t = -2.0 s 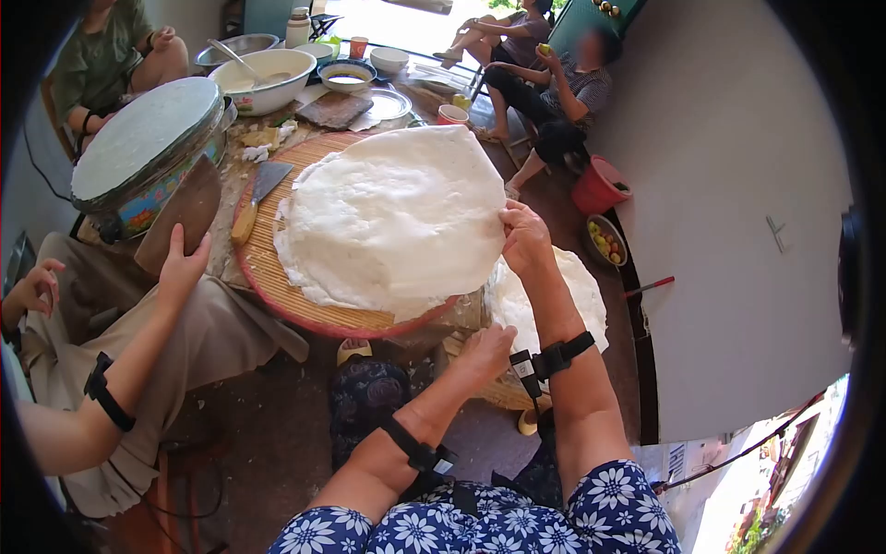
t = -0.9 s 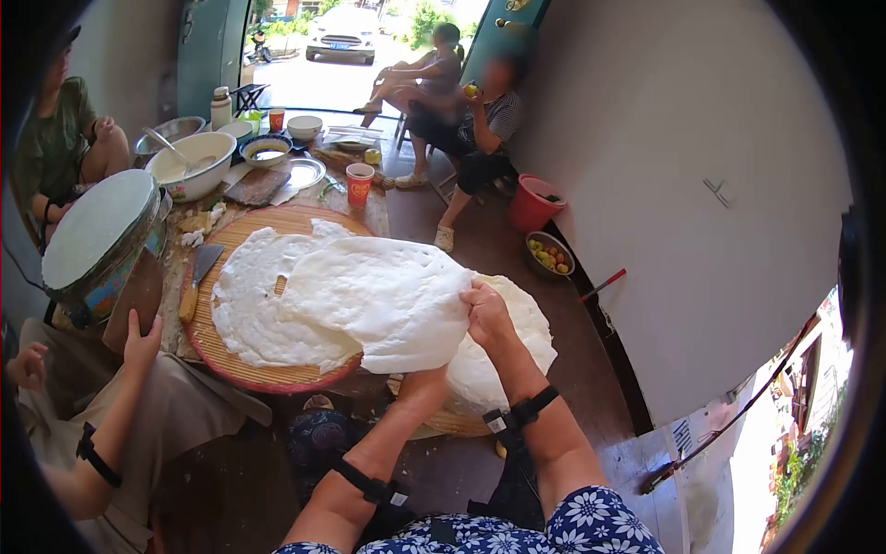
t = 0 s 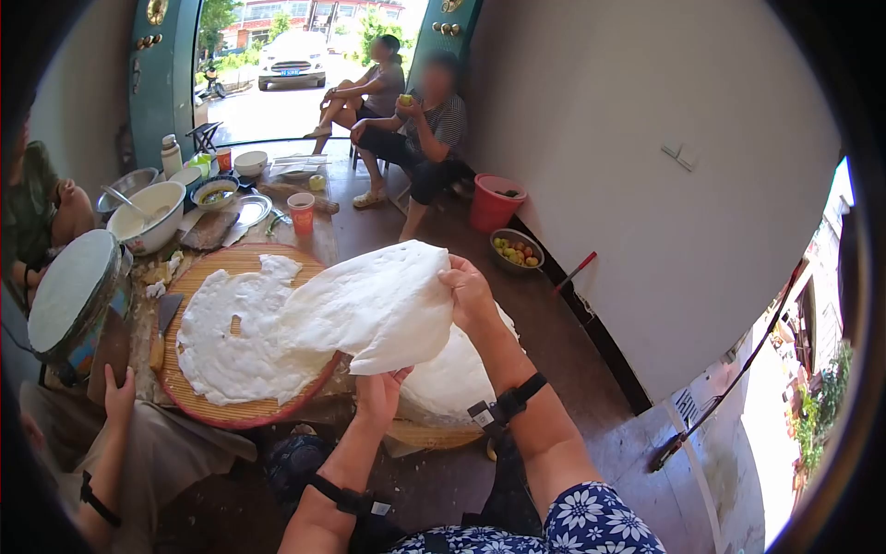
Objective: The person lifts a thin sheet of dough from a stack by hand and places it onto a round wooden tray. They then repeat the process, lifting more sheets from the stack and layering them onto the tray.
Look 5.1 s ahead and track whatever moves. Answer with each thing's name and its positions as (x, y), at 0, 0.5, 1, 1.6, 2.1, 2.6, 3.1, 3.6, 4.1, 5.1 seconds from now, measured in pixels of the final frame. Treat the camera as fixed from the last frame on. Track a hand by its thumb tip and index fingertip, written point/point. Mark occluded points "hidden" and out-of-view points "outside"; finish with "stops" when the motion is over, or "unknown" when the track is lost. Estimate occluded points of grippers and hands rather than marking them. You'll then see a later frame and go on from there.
whole round white dough sheet: (377, 305) (445, 348) (443, 351) (454, 329) (452, 352) stops
left hand: (375, 347)/(388, 337) (413, 359)/(411, 347) (415, 379)/(401, 354) (421, 359)/(408, 326) (408, 369)/(392, 348) (395, 370)/(381, 345) (397, 367)/(381, 339) (407, 368)/(386, 347) (407, 368)/(388, 344) (414, 384)/(413, 359)
right hand: (442, 270)/(437, 256) (500, 366)/(501, 357) (510, 331)/(503, 328) (513, 316)/(510, 304) (517, 353)/(511, 345) (514, 356)/(519, 350) (510, 358)/(515, 344) stops

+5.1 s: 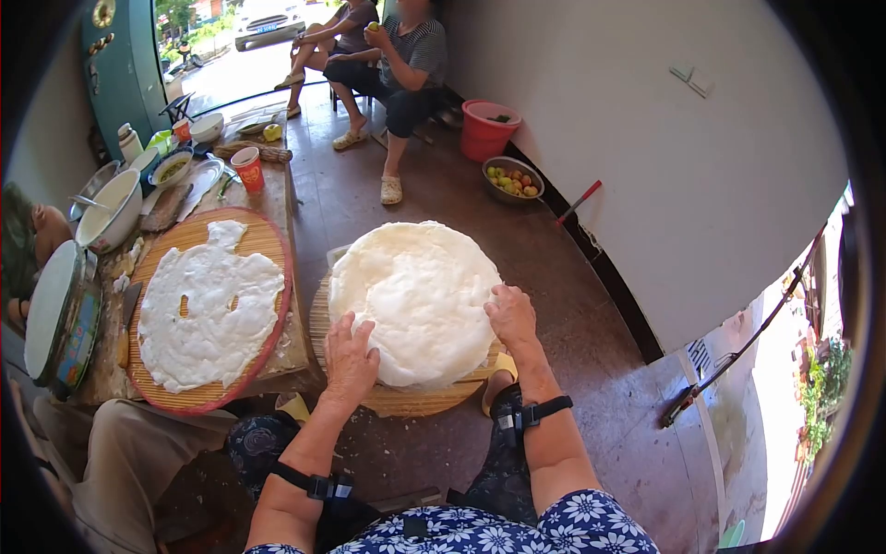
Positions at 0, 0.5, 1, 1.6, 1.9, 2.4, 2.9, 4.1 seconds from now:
left hand: (371, 351)/(368, 322) (386, 393)/(309, 289) unknown
right hand: (491, 307)/(495, 293) (494, 330)/(522, 238) outside/(819, 416) unknown

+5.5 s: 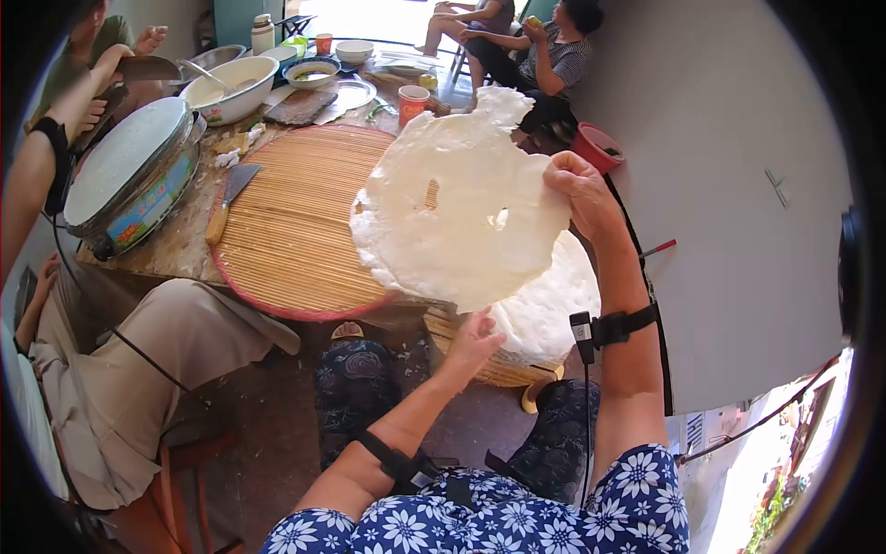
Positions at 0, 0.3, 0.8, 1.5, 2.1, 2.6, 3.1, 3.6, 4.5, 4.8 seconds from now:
torn white dough sheet with holes: (460, 208) (541, 266) (539, 284) (536, 283) stops
left hand: (505, 339)/(493, 315) (494, 320)/(490, 303) (488, 311)/(486, 308) (479, 294)/(458, 266) (483, 285)/(471, 257) (473, 285)/(466, 255) (476, 282)/(465, 252) (501, 304)/(505, 288) stops
right hand: (548, 170)/(549, 170) (611, 262)/(609, 262) (594, 284)/(593, 280) (593, 290)/(594, 279) (601, 286)/(604, 278) (593, 286)/(593, 282) (590, 289)/(591, 280) (582, 244)/(588, 231) (574, 271)/(577, 258) (588, 312)/(595, 299)

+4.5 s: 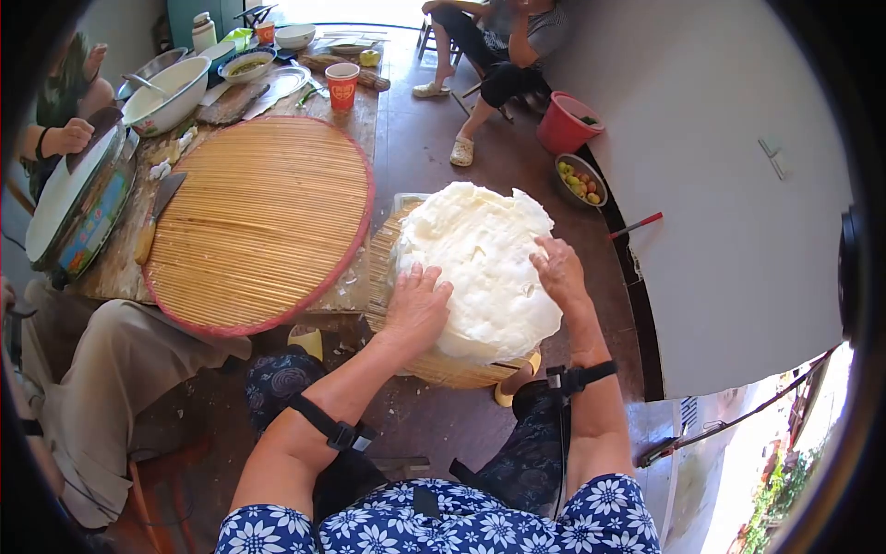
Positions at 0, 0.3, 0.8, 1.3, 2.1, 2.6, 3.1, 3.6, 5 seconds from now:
left hand: (443, 307)/(448, 282) (440, 305)/(444, 278) (437, 301)/(441, 275) (421, 274)/(412, 232) (411, 268)/(396, 236) (406, 272)/(394, 235) (412, 272)/(397, 235) (420, 281)/(415, 246) (426, 291)/(424, 260)
right hand: (534, 258)/(539, 242) (553, 306)/(562, 289) (588, 307)/(593, 300) (577, 287)/(586, 279) (563, 294)/(572, 280) stops

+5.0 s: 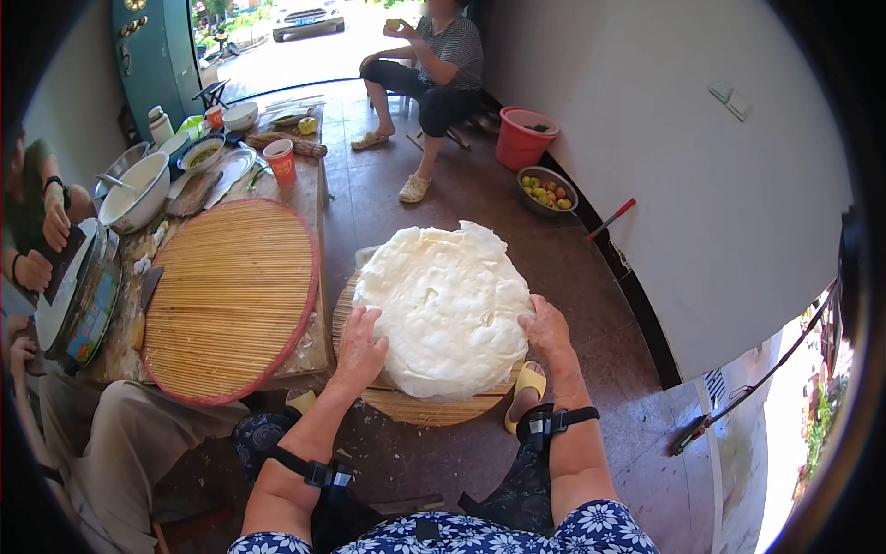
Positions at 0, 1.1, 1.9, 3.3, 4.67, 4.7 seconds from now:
left hand: (382, 340)/(375, 312) (371, 324)/(360, 299) (384, 319)/(378, 299) (390, 327)/(395, 312) (390, 324)/(393, 305) (390, 323)/(393, 304)
right hand: (521, 319)/(532, 299) (522, 318)/(532, 300) (525, 319)/(535, 298) (529, 313)/(537, 293) (535, 307)/(541, 286) (535, 306)/(541, 286)

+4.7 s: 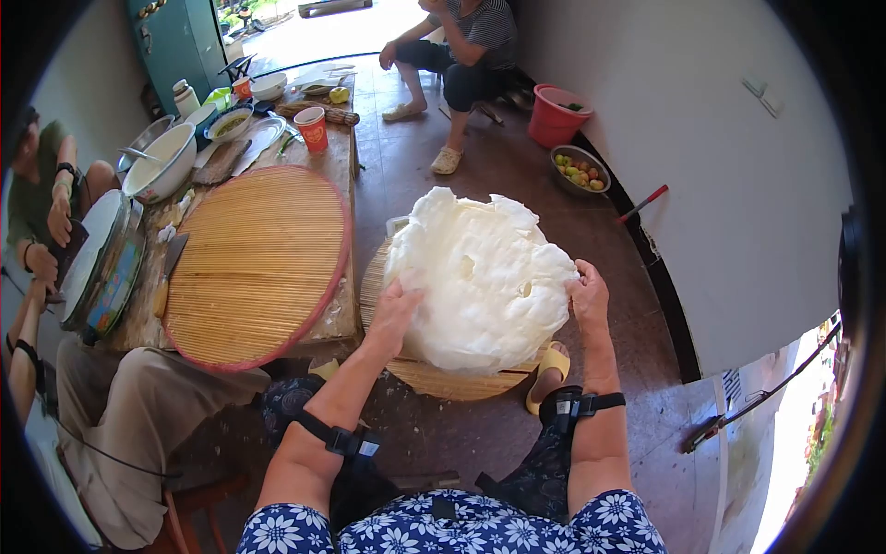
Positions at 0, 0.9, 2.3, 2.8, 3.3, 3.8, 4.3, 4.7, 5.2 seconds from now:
torn white dough sheet with holes: (479, 280) (476, 278) (280, 244) (247, 256) (254, 258) stops
left hand: (422, 292)/(426, 273) (423, 290)/(426, 271) (228, 280)/(220, 261) (224, 307)/(206, 287) (232, 321)/(203, 309) (270, 305)/(259, 290) stops
right hand: (568, 284)/(574, 263) (569, 276)/(571, 259) (395, 186)/(406, 162) (445, 258)/(446, 239) (531, 306)/(528, 290) (535, 312)/(534, 299) (529, 316)/(527, 301) (529, 314)/(528, 301) (536, 321)/(535, 306)

